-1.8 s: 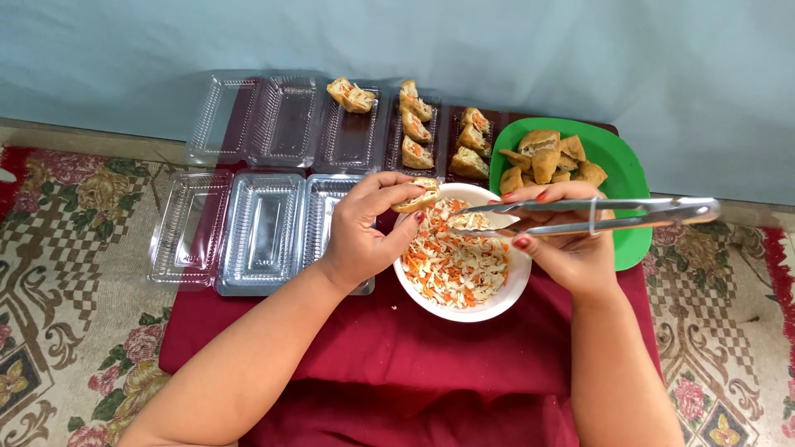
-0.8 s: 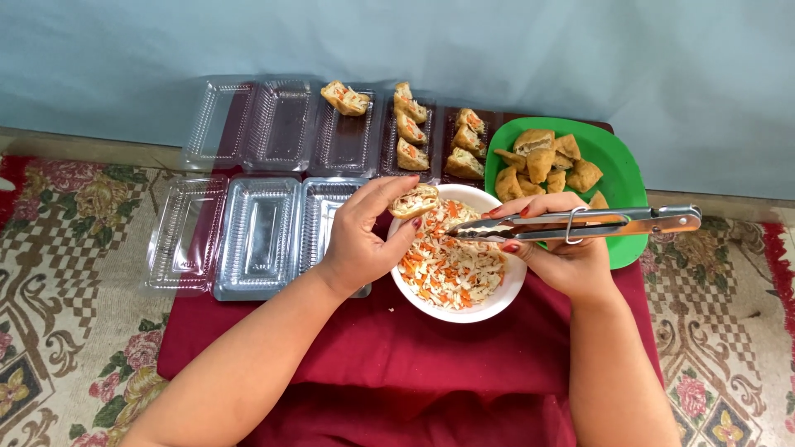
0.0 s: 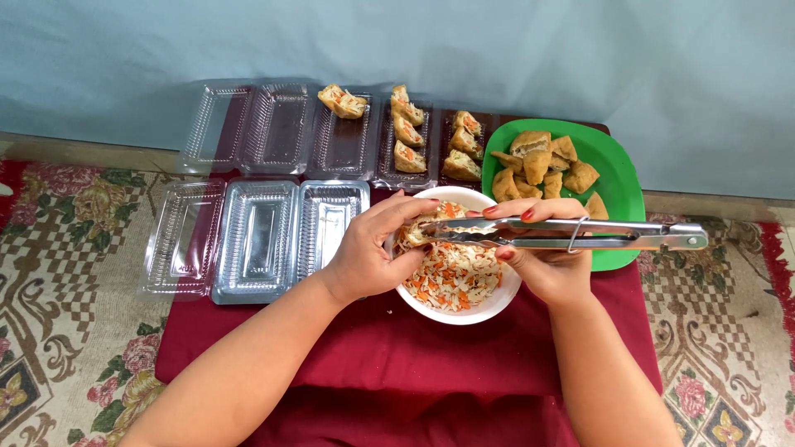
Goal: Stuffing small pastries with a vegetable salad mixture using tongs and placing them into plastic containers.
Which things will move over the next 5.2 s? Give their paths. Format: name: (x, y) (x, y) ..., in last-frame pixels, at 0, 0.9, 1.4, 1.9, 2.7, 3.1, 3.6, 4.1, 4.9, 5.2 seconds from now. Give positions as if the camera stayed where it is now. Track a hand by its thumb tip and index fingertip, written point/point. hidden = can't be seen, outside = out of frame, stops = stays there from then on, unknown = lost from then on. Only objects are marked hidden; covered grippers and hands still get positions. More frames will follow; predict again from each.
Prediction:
metal tongs: (568, 233) (593, 235) (608, 223) (598, 226) (589, 231) (582, 236) (598, 235) (609, 230) (595, 222) (549, 244)
stuffed fried pastry: (416, 232) (420, 228) (422, 224) (417, 227) (417, 226) (422, 225) (421, 227) (424, 227) (411, 219) (410, 212)
left hand: (422, 249)/(437, 206) (423, 244)/(430, 218) (425, 240)/(426, 218) (427, 239)/(419, 225) (421, 242)/(417, 205) (425, 242)/(408, 231) (427, 242)/(423, 222) (425, 242)/(432, 227) (420, 231)/(416, 213) (416, 226)/(414, 205)
right hand: (497, 249)/(534, 221) (529, 241)/(566, 215) (536, 238)/(575, 209) (530, 242)/(567, 211) (523, 243)/(558, 213) (515, 245)/(550, 217) (533, 246)/(569, 218) (542, 240)/(579, 212) (530, 240)/(559, 206) (486, 256)/(503, 233)

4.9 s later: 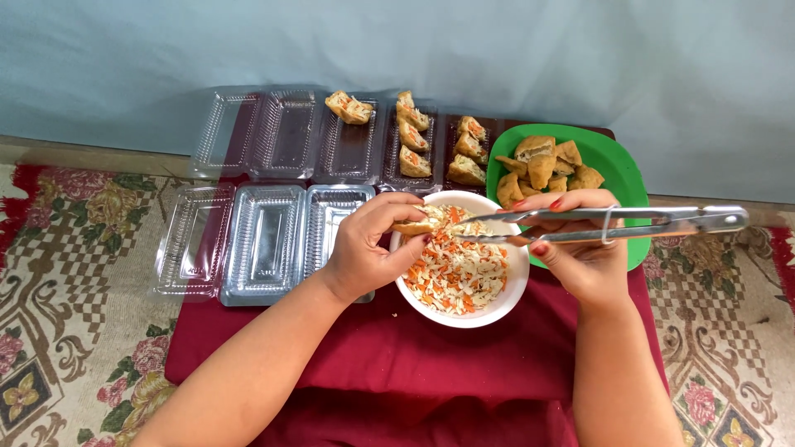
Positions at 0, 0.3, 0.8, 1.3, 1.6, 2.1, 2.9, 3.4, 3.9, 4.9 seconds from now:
metal tongs: (600, 225) (554, 247) (542, 253) (599, 246) (576, 249) (592, 244) (588, 245) (599, 237) (594, 238) (584, 241)
left hand: (426, 234)/(422, 216) (422, 229)/(420, 208) (419, 231)/(414, 197) (427, 243)/(428, 208) (428, 244)/(429, 210) (430, 243)/(425, 227) (426, 240)/(426, 217) (428, 240)/(426, 227) (430, 242)/(418, 233) (430, 242)/(427, 225)
right hand: (535, 243)/(564, 209) (492, 259)/(508, 236) (482, 259)/(497, 241) (527, 252)/(568, 226) (509, 259)/(547, 225) (525, 255)/(561, 222) (521, 249)/(555, 222) (529, 244)/(565, 216) (527, 246)/(560, 215) (520, 247)/(552, 217)

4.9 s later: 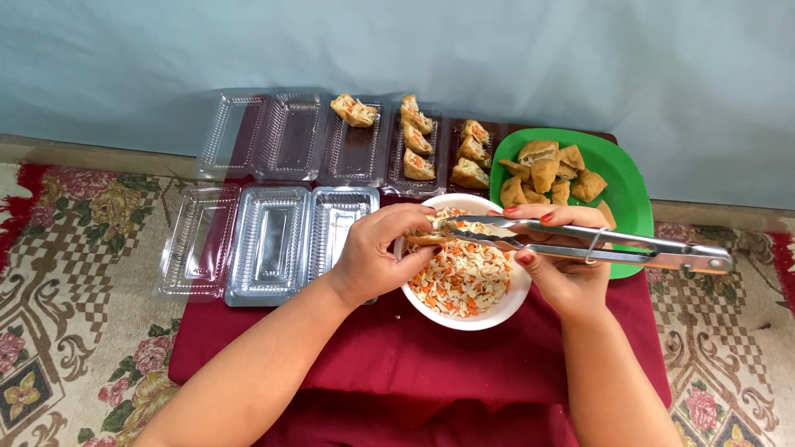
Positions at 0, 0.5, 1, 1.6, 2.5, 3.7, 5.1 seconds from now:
metal tongs: (588, 243) (587, 235) (555, 253) (594, 253) (627, 246) (623, 243) (589, 234)
stuffed fried pastry: (430, 232) (421, 224) (419, 218) (426, 233) (431, 236) (436, 231) (409, 208)
left hand: (434, 244)/(430, 226) (429, 235)/(430, 212) (423, 232)/(422, 201) (428, 246)/(435, 216) (426, 253)/(438, 230) (427, 253)/(432, 234) (421, 225)/(405, 195)
right hand: (523, 249)/(555, 219) (518, 256)/(543, 222) (491, 266)/(509, 246) (522, 257)/(554, 233) (549, 258)/(592, 220) (549, 261)/(588, 221) (515, 250)/(545, 216)

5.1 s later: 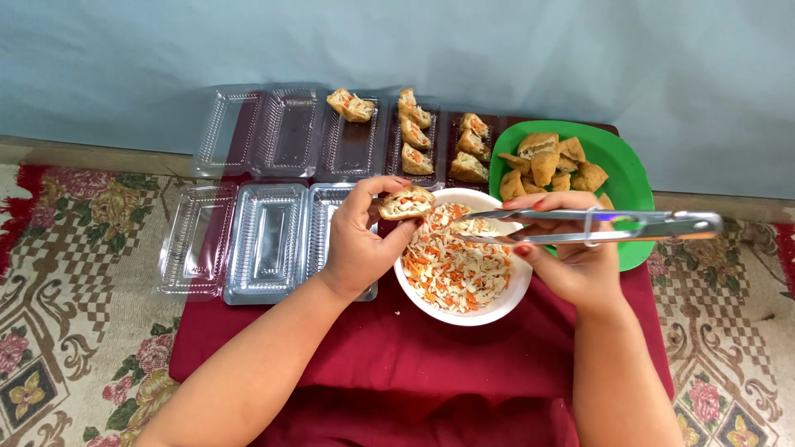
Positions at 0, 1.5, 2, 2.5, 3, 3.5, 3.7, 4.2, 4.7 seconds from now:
metal tongs: (589, 227) (584, 260) (565, 271) (594, 254) (592, 251) (627, 247) (600, 251) (587, 257) (582, 258)
stuffed fried pastry: (406, 204) (425, 235) (424, 236) (429, 234) (427, 234) (433, 232) (432, 234) (427, 240) (430, 241)
left hand: (419, 221)/(402, 191) (430, 251)/(437, 216) (431, 255)/(439, 216) (431, 251)/(437, 217) (430, 253)/(436, 217) (423, 254)/(431, 215) (431, 254)/(433, 217) (430, 259)/(437, 224) (425, 260)/(436, 224)
right hand: (514, 245)/(544, 210) (509, 262)/(548, 239) (493, 273)/(522, 252) (525, 260)/(564, 230) (519, 258)/(550, 231) (547, 273)/(583, 229) (526, 268)/(556, 238) (513, 269)/(543, 242) (509, 266)/(542, 242)

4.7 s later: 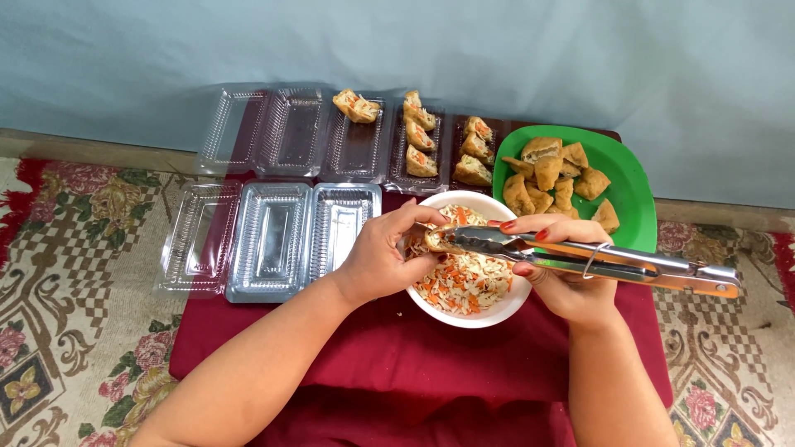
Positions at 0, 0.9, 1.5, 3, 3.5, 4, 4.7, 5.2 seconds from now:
metal tongs: (588, 260) (580, 266) (613, 247) (601, 247) (630, 225) (634, 285) (627, 275) (622, 279)
stuffed fried pastry: (435, 240) (433, 237) (435, 233) (433, 223) (423, 215) (432, 224) (422, 242) (409, 233)
left hand: (429, 259)/(441, 223) (436, 257)/(442, 225) (436, 250)/(433, 226) (435, 238)/(435, 216) (432, 238)/(444, 220) (432, 248)/(435, 190) (450, 271)/(432, 221) (432, 248)/(428, 219)
right hand: (514, 267)/(547, 243) (506, 272)/(535, 251) (549, 256)/(588, 225) (536, 252)/(570, 226) (567, 231)/(605, 202) (585, 289)/(619, 264) (570, 270)/(611, 253) (563, 271)/(607, 255)

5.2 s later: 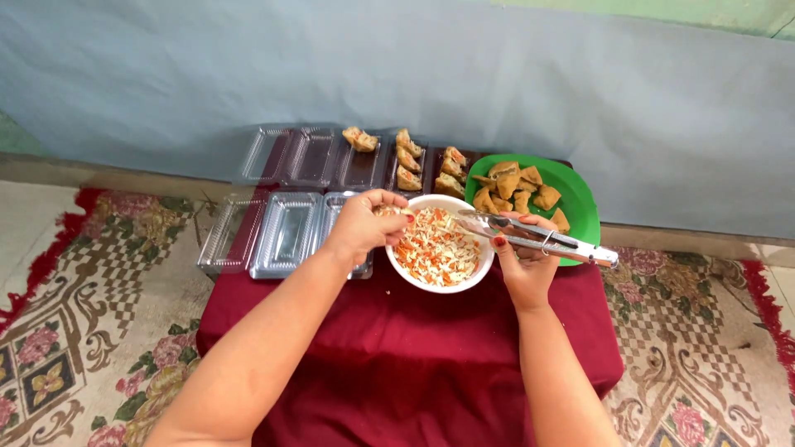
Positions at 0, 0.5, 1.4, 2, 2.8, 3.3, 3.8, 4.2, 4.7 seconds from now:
stuffed fried pastry: (391, 214) (393, 205) (367, 161) (370, 159) (367, 160) (363, 158) stops
left hand: (407, 222)/(405, 204) (393, 202)/(393, 187) (366, 162)/(342, 141) (363, 160)/(345, 144) (363, 153)/(343, 137) (359, 141)/(345, 139) (336, 179)/(327, 171) (337, 178)/(330, 170) (330, 152)/(333, 140)

